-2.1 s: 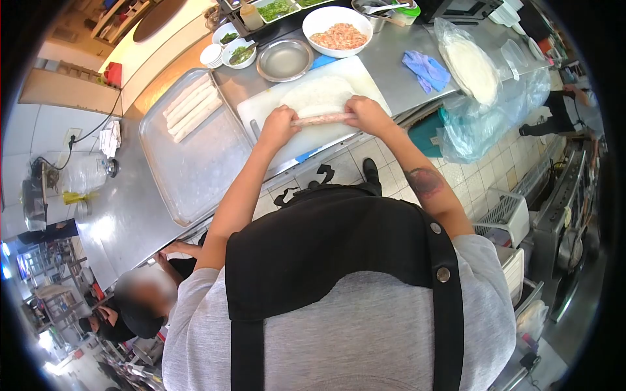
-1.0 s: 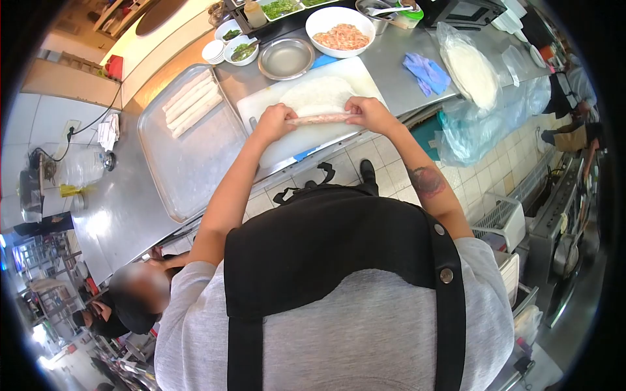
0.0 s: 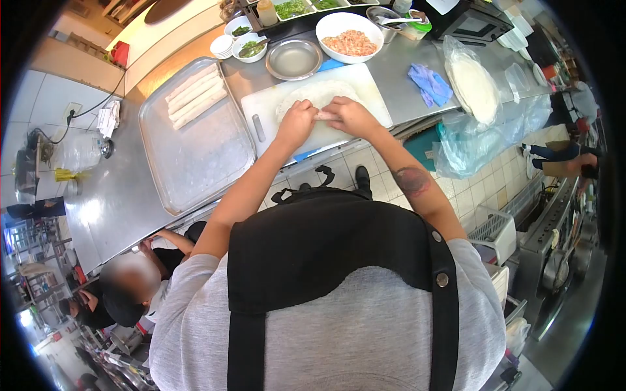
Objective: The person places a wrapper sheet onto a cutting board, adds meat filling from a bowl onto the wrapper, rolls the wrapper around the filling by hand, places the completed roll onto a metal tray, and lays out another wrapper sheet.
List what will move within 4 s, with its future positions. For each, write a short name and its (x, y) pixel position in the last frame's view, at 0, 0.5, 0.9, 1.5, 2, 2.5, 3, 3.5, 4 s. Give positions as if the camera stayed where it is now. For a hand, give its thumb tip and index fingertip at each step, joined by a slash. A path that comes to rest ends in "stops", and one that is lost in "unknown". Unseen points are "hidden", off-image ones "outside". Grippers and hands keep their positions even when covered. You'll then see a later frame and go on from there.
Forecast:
filled spring roll: (323, 115) (323, 116) (320, 111) (314, 107) (323, 107) (325, 102) (320, 101) (322, 97) (317, 95)
left hand: (311, 120)/(317, 114) (295, 120)/(299, 113) (292, 111)/(295, 107) (296, 114)/(299, 109) (290, 108)/(295, 104) (288, 102)/(292, 100) (290, 106)/(291, 99) (289, 97)/(291, 95) (293, 97)/(292, 93)
right hand: (334, 122)/(328, 115) (350, 122)/(347, 111) (348, 112)/(347, 107) (332, 112)/(325, 105) (351, 112)/(350, 104) (354, 102)/(353, 99) (351, 105)/(351, 101) (350, 95)/(348, 93) (344, 98)/(340, 93)

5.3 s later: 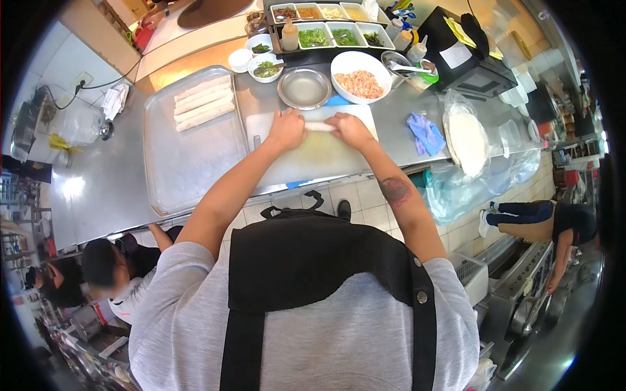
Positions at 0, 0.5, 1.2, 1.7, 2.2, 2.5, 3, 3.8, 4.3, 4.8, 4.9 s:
filled spring roll: (318, 126) (324, 136) (325, 131) (324, 142) (334, 121) (332, 125) (334, 119) (338, 123) (340, 106) (320, 121) (321, 122)
left hand: (300, 131)/(297, 125) (324, 163)/(323, 133) (323, 153)/(324, 124) (326, 131)/(327, 136) (350, 118)/(345, 117) (342, 124)/(340, 115) (341, 121)/(344, 121) (354, 128)/(355, 126) (284, 78)/(316, 82) (339, 131)/(326, 135) (339, 130)/(327, 135)
right hand: (336, 133)/(328, 123) (332, 148)/(331, 129) (332, 139)/(329, 122) (337, 157)/(340, 148) (341, 109)/(340, 96) (335, 118)/(334, 112) (338, 120)/(339, 116) (345, 124)/(343, 107) (372, 119)/(365, 99) (368, 82)/(365, 90) (369, 88)/(369, 97)

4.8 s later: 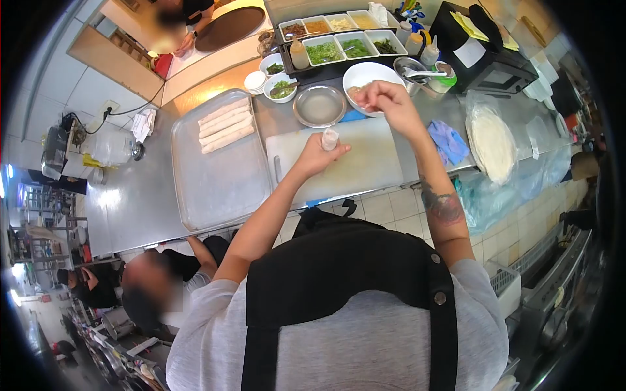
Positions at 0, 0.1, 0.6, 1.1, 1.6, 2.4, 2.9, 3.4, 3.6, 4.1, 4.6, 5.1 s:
filled spring roll: (330, 141) (330, 142) (328, 150) (329, 149) (324, 143) (250, 154) (230, 146) stops
round translucent wrapper sheet: (493, 146) (493, 146) (493, 146) (493, 146) (493, 146) (493, 146) (493, 146) (493, 146) (493, 146) (492, 143) (492, 142) (508, 146)
left hand: (349, 150)/(337, 154) (349, 149)/(338, 155) (343, 149)/(345, 146) (348, 154)/(350, 150) (347, 151)/(344, 151) (249, 147)/(250, 144) (226, 141)/(226, 145) (226, 144)/(221, 150) (235, 146)/(228, 142) (213, 144)/(214, 154) (199, 167)/(202, 172) (206, 160)/(208, 161)
right hand: (368, 99)/(367, 107) (372, 104)/(373, 114) (328, 146)/(328, 140) (336, 147)/(331, 143) (331, 141)/(330, 129) (326, 158)/(327, 141) (371, 166)/(369, 157) (381, 173)/(380, 165) (392, 168)/(392, 159) (487, 163)/(494, 156) (486, 171)/(490, 167) (538, 135)/(538, 135)

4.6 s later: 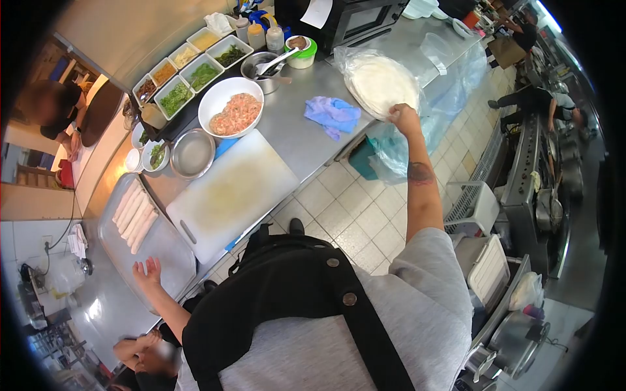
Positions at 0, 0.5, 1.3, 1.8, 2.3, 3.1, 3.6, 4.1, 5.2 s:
round translucent wrapper sheet: (383, 86) (402, 81) (394, 59) (339, 109) (313, 117) (265, 199) (233, 199) (238, 186) (242, 189)
left hand: (133, 262)/(139, 262) (133, 255)/(136, 252) (241, 172)/(241, 166) (315, 96)/(332, 98) (298, 112)/(295, 105) (233, 231)/(235, 218) (187, 233)/(187, 230) (203, 221)/(199, 220) (213, 236)/(207, 229)
right hand: (389, 119)/(392, 112) (431, 54)/(432, 54) (392, 17)/(395, 15) (370, 78)/(364, 74) (371, 119)/(364, 91) (292, 168)/(281, 162) (249, 174)/(248, 164) (253, 163)/(247, 155) (204, 184)/(198, 177)

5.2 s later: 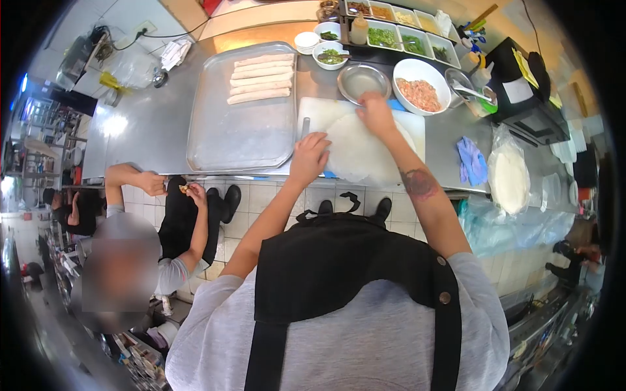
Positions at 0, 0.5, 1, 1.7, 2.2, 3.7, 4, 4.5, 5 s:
portion of pink meat filling: hidden hidden hidden hidden hidden hidden (428, 96) (421, 93) (412, 96)
left hand: (327, 155)/(330, 145) (326, 154)/(332, 144) (320, 150)/(320, 138) (319, 151)/(315, 132) (318, 150)/(318, 135) (398, 88)/(397, 94) (401, 88)/(400, 95) (399, 86)/(401, 96) (392, 89)/(399, 98)
right hand: (358, 113)/(358, 104) (372, 143)/(398, 125) (362, 114)/(366, 102) (337, 151)/(344, 121) (379, 157)/(401, 135) (417, 119)/(416, 97) (418, 119)/(416, 104) (408, 113)/(413, 99) (411, 112)/(410, 97)

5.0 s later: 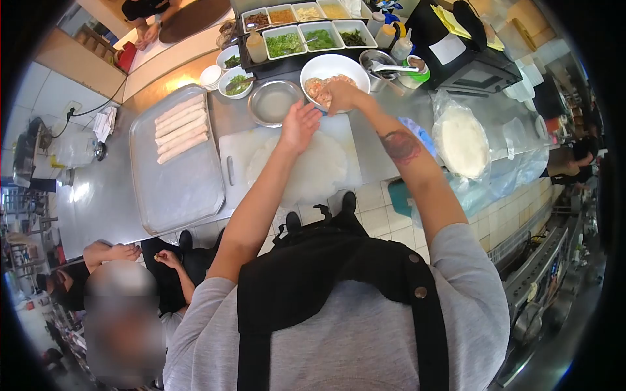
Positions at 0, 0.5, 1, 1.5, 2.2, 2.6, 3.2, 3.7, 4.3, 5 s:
portion of pink meat filling: (328, 97) (287, 172) (289, 177) (289, 179) (290, 179) (289, 179) (286, 182) (287, 181) (290, 179) (306, 177)
left hand: (299, 101)/(313, 105) (278, 152)/(287, 147) (284, 192)/(287, 174) (289, 187)/(289, 174) (284, 185)/(284, 179) (290, 186)/(286, 174) (280, 190)/(282, 177) (283, 186)/(282, 171) (277, 190)/(278, 177) (306, 185)/(306, 173)
right hand: (330, 115)/(326, 98) (296, 185)/(285, 171) (294, 191)/(290, 177) (296, 185)/(294, 173) (296, 182)/(295, 176) (294, 183)/(293, 172) (296, 185)/(294, 178) (290, 184)/(289, 173) (302, 185)/(299, 172) (314, 178)/(313, 168)

